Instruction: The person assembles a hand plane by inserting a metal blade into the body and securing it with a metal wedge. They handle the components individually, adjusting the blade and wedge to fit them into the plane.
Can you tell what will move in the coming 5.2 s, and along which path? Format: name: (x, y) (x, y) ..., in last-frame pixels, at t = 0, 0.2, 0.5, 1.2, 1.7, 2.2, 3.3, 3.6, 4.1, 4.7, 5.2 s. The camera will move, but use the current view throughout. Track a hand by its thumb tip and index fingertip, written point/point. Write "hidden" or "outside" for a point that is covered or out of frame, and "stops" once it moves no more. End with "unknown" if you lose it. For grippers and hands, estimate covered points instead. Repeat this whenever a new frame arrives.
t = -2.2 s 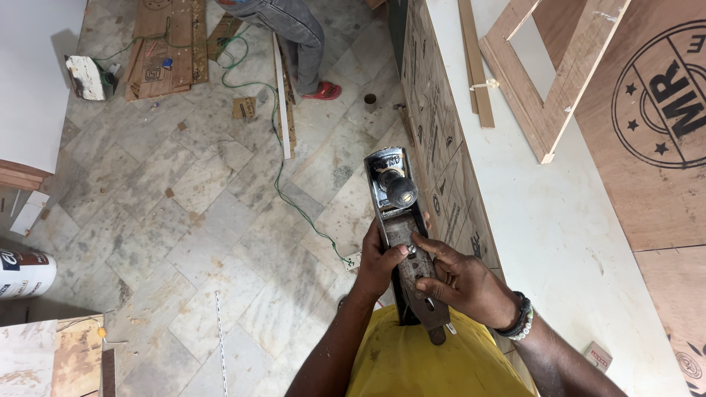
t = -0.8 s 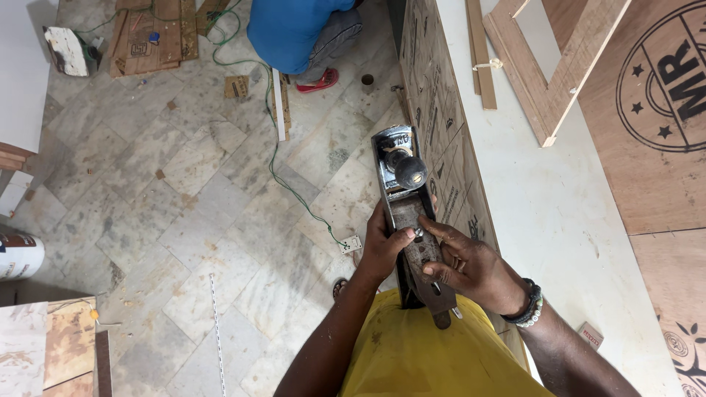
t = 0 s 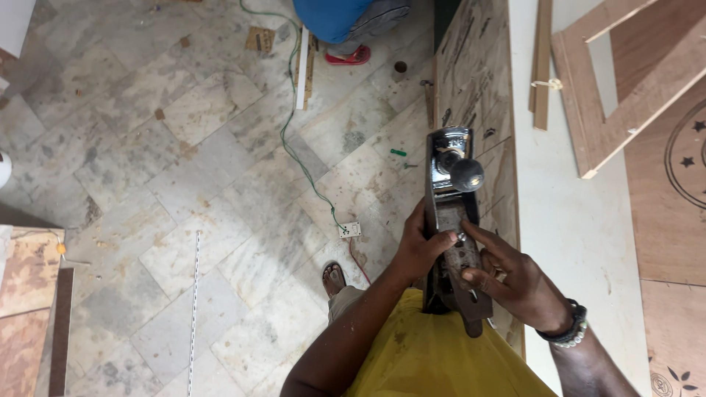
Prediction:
metal hand plane with blade: (457, 227) (453, 226) (445, 226) (456, 224) (457, 221) (451, 220) (460, 221) (463, 222) (457, 220) (444, 200) (470, 203)
left hand: (453, 233)/(451, 199) (449, 233)/(446, 200) (444, 232)/(440, 201) (455, 232)/(449, 201) (456, 231)/(450, 198) (450, 228)/(447, 196) (459, 228)/(457, 196) (461, 228)/(457, 196) (458, 228)/(454, 193) (451, 224)/(455, 191) (469, 224)/(484, 195)
right hand: (467, 278)/(471, 223) (464, 277)/(465, 221) (457, 275)/(458, 221) (471, 274)/(473, 222) (472, 273)/(475, 222) (462, 271)/(467, 218) (467, 273)/(476, 223) (468, 272)/(476, 223) (468, 273)/(475, 225) (533, 290)/(544, 276) (538, 396)/outside

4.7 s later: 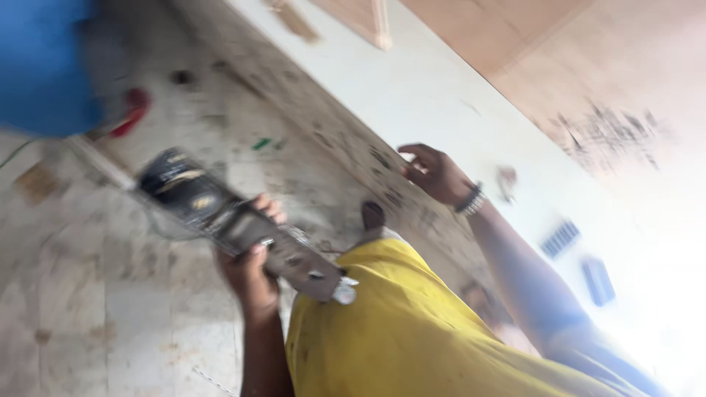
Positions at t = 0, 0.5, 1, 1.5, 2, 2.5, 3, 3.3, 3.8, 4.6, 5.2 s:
metal hand plane with blade: (243, 226) (266, 201) (287, 199) (286, 222) (272, 230) (268, 232) (285, 228) (293, 224) (284, 221) (279, 229) (279, 238)
silver metal wedge (lever cap): (506, 182) (506, 182) (523, 192) (483, 175) (300, 151) (218, 274) (231, 276) (239, 270) (257, 257) (288, 239) (276, 265)
left hand: (266, 241)/(248, 203) (284, 219)/(275, 176) (303, 217)/(297, 177) (289, 230)/(272, 192) (273, 237)/(254, 200) (269, 242)/(247, 198) (285, 232)/(267, 197) (295, 230)/(273, 197) (286, 226)/(267, 196) (277, 231)/(258, 206) (284, 246)/(258, 211)
right hand: (404, 176)/(402, 155) (498, 210)/(503, 208) (497, 215)/(517, 209) (483, 172)/(483, 171) (394, 137)/(360, 133) (376, 191)/(324, 195) (386, 192)/(337, 197) (376, 191)/(342, 206) (369, 190)/(337, 199) (372, 184)/(345, 193) (380, 200)/(347, 205)

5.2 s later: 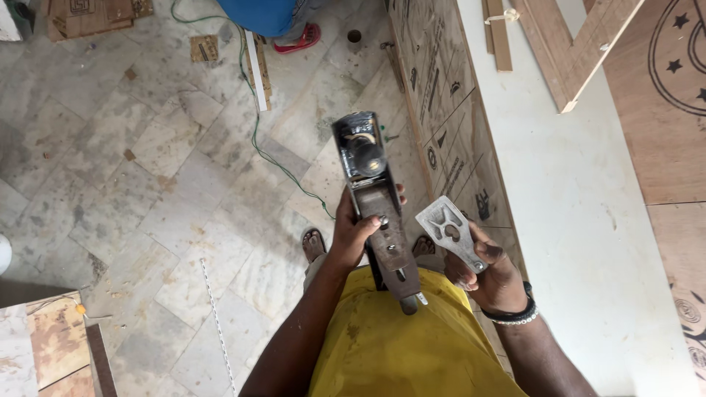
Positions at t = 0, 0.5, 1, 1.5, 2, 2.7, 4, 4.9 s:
silver metal wedge (lever cap): (450, 232) (429, 232) (425, 227) (424, 223) (431, 221) (434, 210) (429, 212) (395, 220)
left hand: (380, 218)/(377, 177) (385, 214)/(388, 175) (379, 209)/(386, 173) (383, 209)/(388, 172) stops
right hand: (482, 246)/(445, 228) (456, 252)/(429, 224) (450, 248)/(430, 219) (450, 243)/(429, 214) (460, 241)/(436, 215) (423, 249)/(436, 203) (437, 248)/(437, 208) (390, 248)/(403, 236)

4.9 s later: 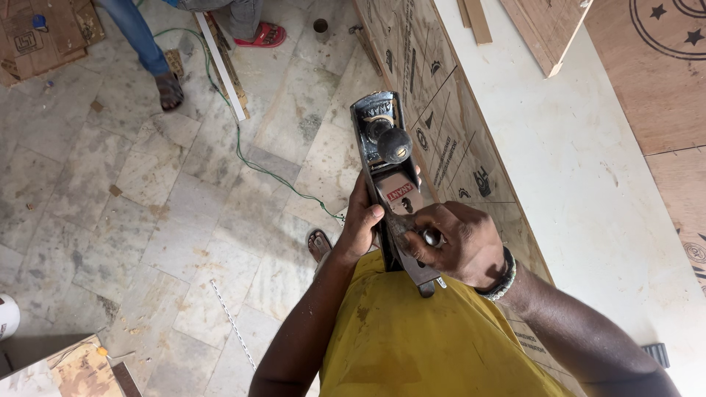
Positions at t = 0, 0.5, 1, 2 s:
left hand: (381, 210)/(393, 158) (386, 208)/(389, 162) (390, 211)/(392, 160) (401, 215)/(391, 160)
right hand: (409, 236)/(419, 221) (405, 237)/(423, 232) (402, 255)/(414, 232) (425, 261)/(431, 174)

